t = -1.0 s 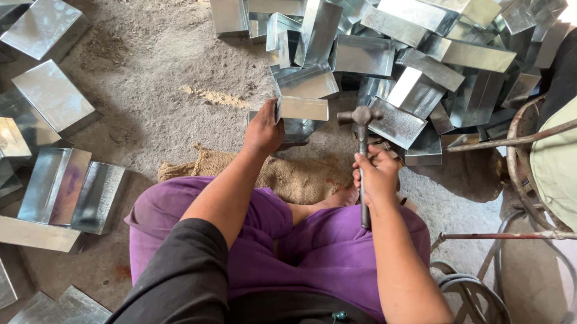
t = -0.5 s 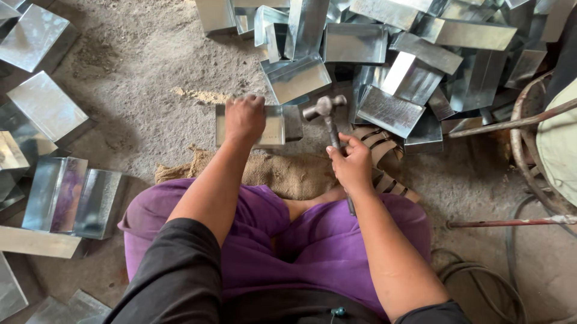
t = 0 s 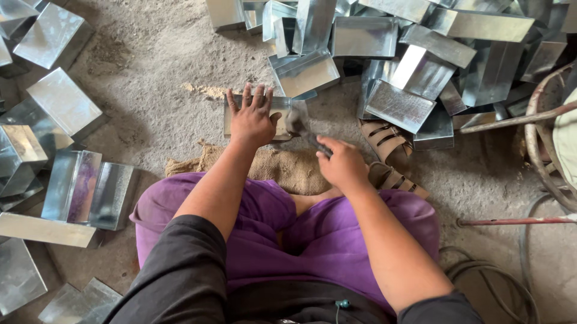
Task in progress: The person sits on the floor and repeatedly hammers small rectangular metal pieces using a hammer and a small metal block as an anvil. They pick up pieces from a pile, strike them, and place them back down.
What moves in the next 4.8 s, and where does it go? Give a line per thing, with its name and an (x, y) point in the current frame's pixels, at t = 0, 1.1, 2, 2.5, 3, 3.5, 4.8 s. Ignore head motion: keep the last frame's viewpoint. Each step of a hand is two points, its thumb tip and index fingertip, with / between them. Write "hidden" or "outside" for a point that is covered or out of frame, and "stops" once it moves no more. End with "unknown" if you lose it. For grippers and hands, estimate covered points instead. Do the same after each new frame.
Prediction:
ball-peen hammer: (314, 142) (329, 146) (310, 166) (313, 168) (312, 168) (340, 155) (365, 103)
folded sheet-metal box: (258, 117) (259, 119) (279, 125) outside hidden hidden hidden
folded sheet-metal box: (49, 231) (49, 231) (49, 231) (49, 231) (49, 231) (49, 231) (251, 109)
left hand: (279, 111)/(271, 86) (279, 111)/(265, 87) (282, 155)/(272, 99) outside (204, 178)/(182, 156) (162, 204)/(144, 190) (249, 124)/(252, 117)
right hand: (320, 151)/(322, 137) (325, 155)/(330, 146) (316, 174)/(315, 170) (318, 175)/(315, 169) (314, 173)/(310, 166) (333, 165)/(332, 146) (348, 125)/(351, 114)

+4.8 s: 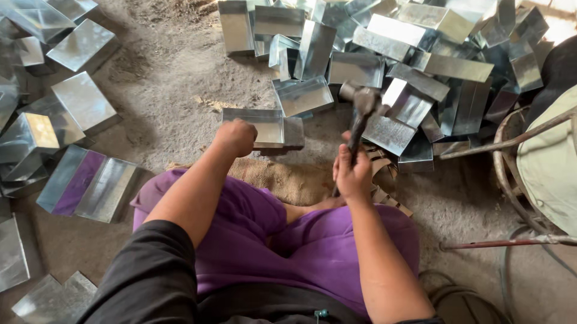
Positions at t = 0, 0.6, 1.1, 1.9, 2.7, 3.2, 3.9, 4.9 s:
ball-peen hammer: (357, 131) (309, 144) (312, 143) (331, 139) (293, 105) (395, 101) (325, 123) (335, 127)
folded sheet-metal box: (253, 128) (258, 118) (261, 116) (275, 121) (278, 120) (247, 116) (256, 112) (260, 120)
left hand: (249, 142)/(253, 137) (263, 152)/(261, 101) (264, 149)/(261, 99) (260, 111)/(264, 105) (266, 125)/(269, 106) (260, 115)/(270, 111) (263, 113)/(269, 111) (273, 148)/(263, 102)
right hand: (341, 148)/(344, 139) (313, 155)/(320, 154) (312, 152)/(320, 152) (328, 158)/(334, 155) (307, 124)/(312, 112) (373, 135)/(377, 125) (320, 144)/(326, 132) (329, 146)/(331, 148)

